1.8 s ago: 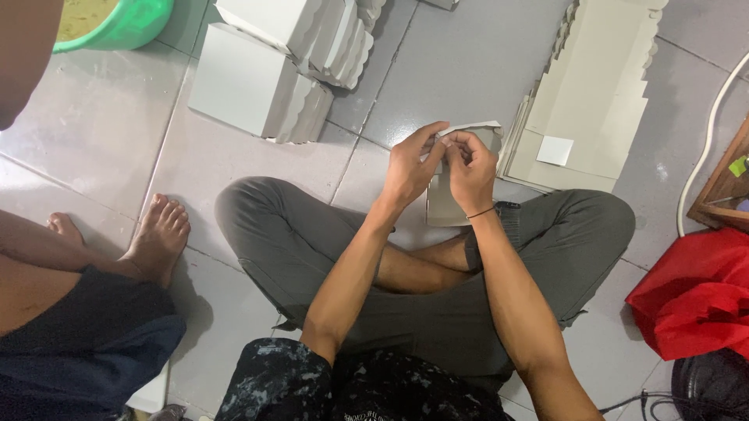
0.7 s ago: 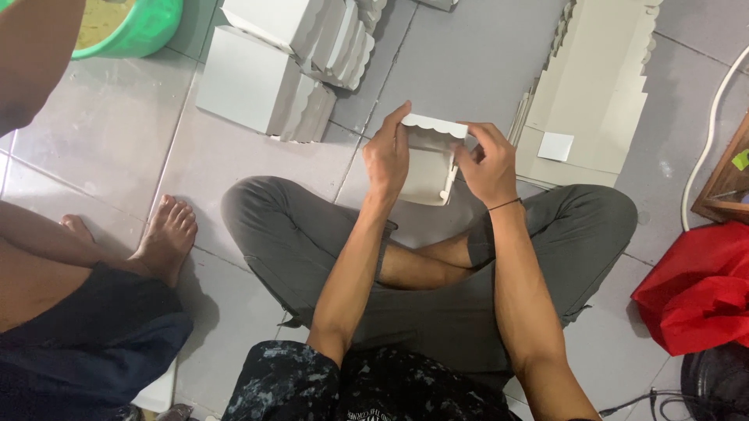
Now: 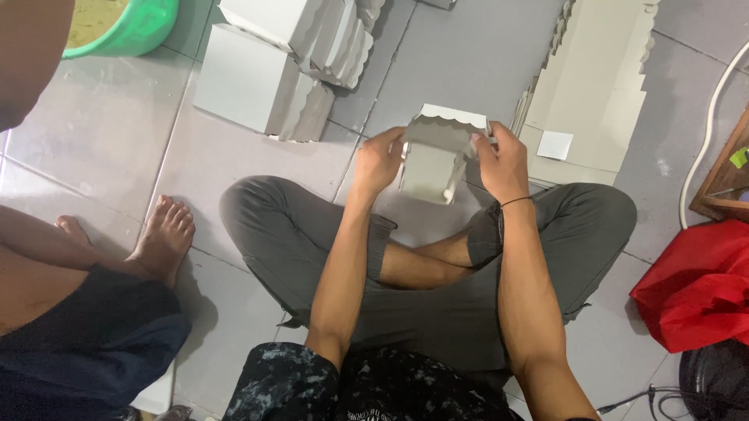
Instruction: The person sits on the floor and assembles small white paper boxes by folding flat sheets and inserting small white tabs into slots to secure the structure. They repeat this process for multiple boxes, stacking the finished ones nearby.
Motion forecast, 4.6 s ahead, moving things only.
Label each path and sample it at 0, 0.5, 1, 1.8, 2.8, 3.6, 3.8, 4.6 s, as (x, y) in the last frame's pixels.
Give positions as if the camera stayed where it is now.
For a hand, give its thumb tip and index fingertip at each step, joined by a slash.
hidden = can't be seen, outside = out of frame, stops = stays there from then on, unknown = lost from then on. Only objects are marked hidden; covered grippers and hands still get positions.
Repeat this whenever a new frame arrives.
white scalloped paper box: (440, 154) (459, 161) (460, 158) (447, 150) (460, 132) (454, 128) (459, 132) (452, 132)
left hand: (403, 143)/(411, 131) (411, 133)/(407, 128) (448, 176)/(450, 122) (422, 152)/(437, 126) (431, 151)/(424, 130) (429, 140)/(428, 127) (434, 139)/(432, 131) (425, 143)/(425, 127)
right hand: (478, 139)/(477, 137) (483, 125)/(477, 113) (482, 124)/(478, 107) (470, 136)/(466, 117) (491, 127)/(493, 108) (486, 124)/(487, 109) (488, 120)/(492, 109) (505, 122)/(494, 117)

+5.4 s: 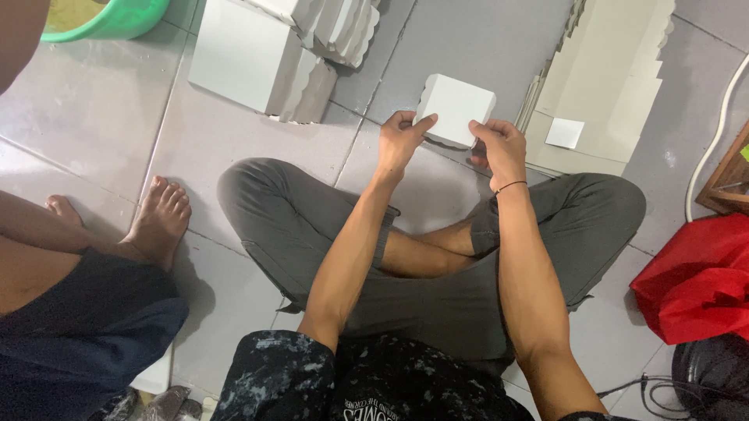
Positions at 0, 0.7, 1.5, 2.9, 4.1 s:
white scalloped paper box: (456, 110) (457, 100) (458, 89) outside outside
left hand: (437, 115)/(423, 117) (437, 112)/(422, 112) (433, 110)/(422, 108) outside (566, 141)/(549, 85)
right hand: (470, 122)/(481, 126) (472, 116)/(478, 126) (472, 114)/(481, 113) (496, 102)/(489, 98) (450, 122)/(448, 117)

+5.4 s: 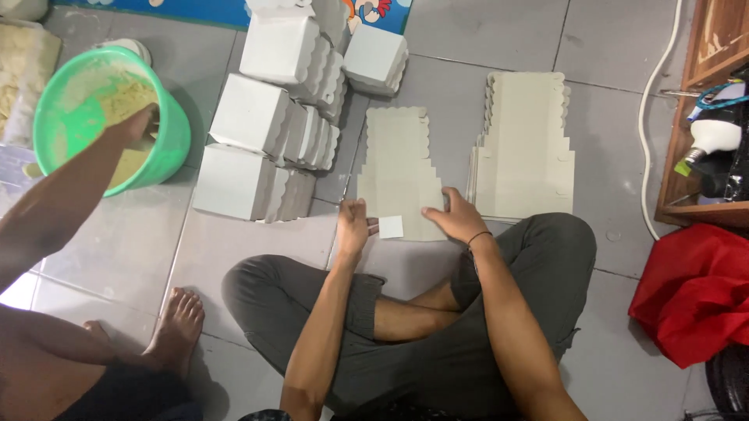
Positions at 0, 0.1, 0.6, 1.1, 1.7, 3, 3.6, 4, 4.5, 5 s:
scalloped paper box blank with white tab: (399, 175) (403, 174) (415, 168) (412, 167) (403, 156) (409, 152) (411, 152) (412, 154) stops
left hand: (360, 202)/(363, 205) (364, 199)/(363, 203) (405, 231)/(385, 206) (402, 242)/(393, 215) (393, 211)/(392, 216) (391, 203)/(377, 189) (391, 205)/(377, 192) (394, 207)/(381, 195) (395, 210)/(383, 199) (395, 214)/(388, 203)
right hand: (422, 212)/(443, 191) (421, 223)/(443, 193) (437, 214)/(455, 188) (445, 207)/(449, 189) (432, 224)/(445, 191) (401, 209)/(401, 198) (402, 210)/(400, 200) (405, 214)/(400, 205) (404, 217)/(400, 207) (408, 220)/(402, 208)

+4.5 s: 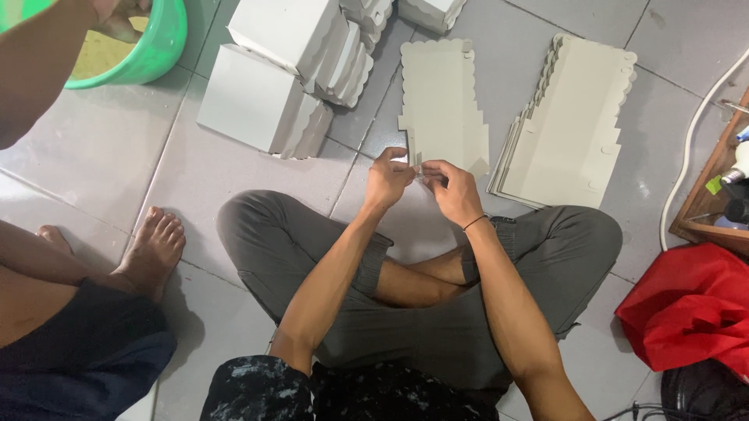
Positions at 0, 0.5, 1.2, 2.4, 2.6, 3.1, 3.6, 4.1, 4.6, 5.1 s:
scalloped paper box blank with white tab: (442, 109) (444, 113) (447, 113) (453, 112) (451, 112) (451, 114) (454, 122) (444, 126) (412, 123) (415, 103)
left hand: (417, 169)/(404, 153) (415, 174)/(408, 159) (419, 173)/(414, 160) (420, 178)/(415, 166) (421, 178)/(415, 167) (427, 177)/(419, 170) (418, 182)/(413, 178) (391, 182)/(392, 182) (369, 173)/(371, 172) (424, 173)/(424, 166)
right hand: (427, 179)/(423, 166) (429, 182)/(424, 168) (434, 182)/(427, 166) (432, 183)/(426, 168) (428, 182)/(423, 168) (426, 179)/(424, 168) (425, 184)/(419, 176) (431, 160)/(425, 159) (438, 182)/(438, 171) (436, 167)/(442, 158)

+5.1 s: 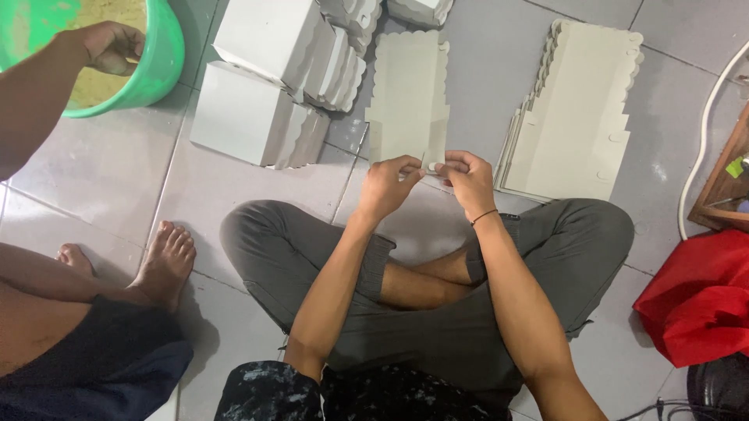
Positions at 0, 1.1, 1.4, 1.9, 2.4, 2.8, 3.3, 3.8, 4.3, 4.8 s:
scalloped paper box blank with white tab: (408, 103) (404, 101) (405, 109) (404, 119) (423, 129) (427, 141) (430, 155) (443, 147) (454, 147) (450, 141)
left hand: (422, 174)/(422, 166) (427, 172)/(428, 161) (423, 176)/(427, 167) (420, 180)/(424, 171) (405, 160)/(369, 126) (397, 176)/(404, 146) (397, 185)/(408, 147) (412, 177)/(423, 151) (420, 182)/(414, 179) (424, 160)/(421, 159)
right hand: (434, 167)/(440, 157) (433, 168)/(435, 161) (426, 174)/(432, 163) (433, 182)/(438, 174) (451, 162)/(488, 133) (452, 176)/(447, 147) (457, 181)/(450, 149) (425, 163)/(432, 156) (436, 161)/(439, 149) (426, 164)/(433, 155)

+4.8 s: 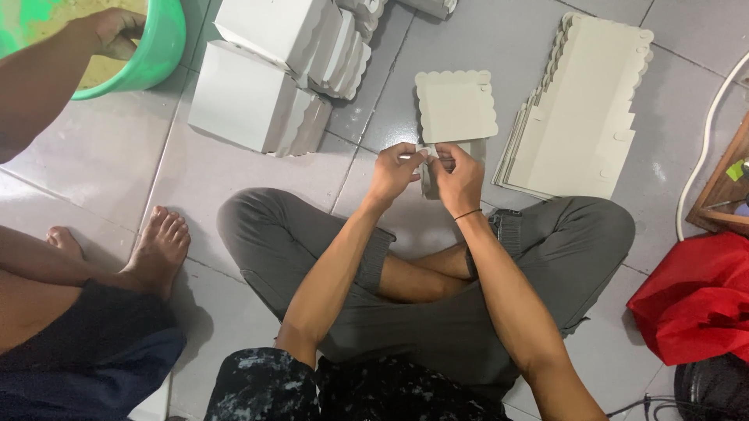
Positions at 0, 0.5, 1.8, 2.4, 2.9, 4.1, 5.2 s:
scalloped paper box blank with white tab: (454, 133) (453, 135) (447, 142) (417, 130) (398, 140) (412, 134) (420, 137)
left hand: (427, 152)/(424, 151) (427, 153)/(422, 152) (411, 164)/(410, 172) (391, 146)/(385, 148) (419, 151)/(419, 149) (431, 166)/(429, 157) (428, 169)/(430, 164)
right hand: (429, 157)/(436, 148) (424, 157)/(434, 150) (424, 167)/(421, 158) (446, 154)/(449, 143) (437, 160)/(433, 143) (434, 158)/(442, 149) (442, 165)/(442, 165)

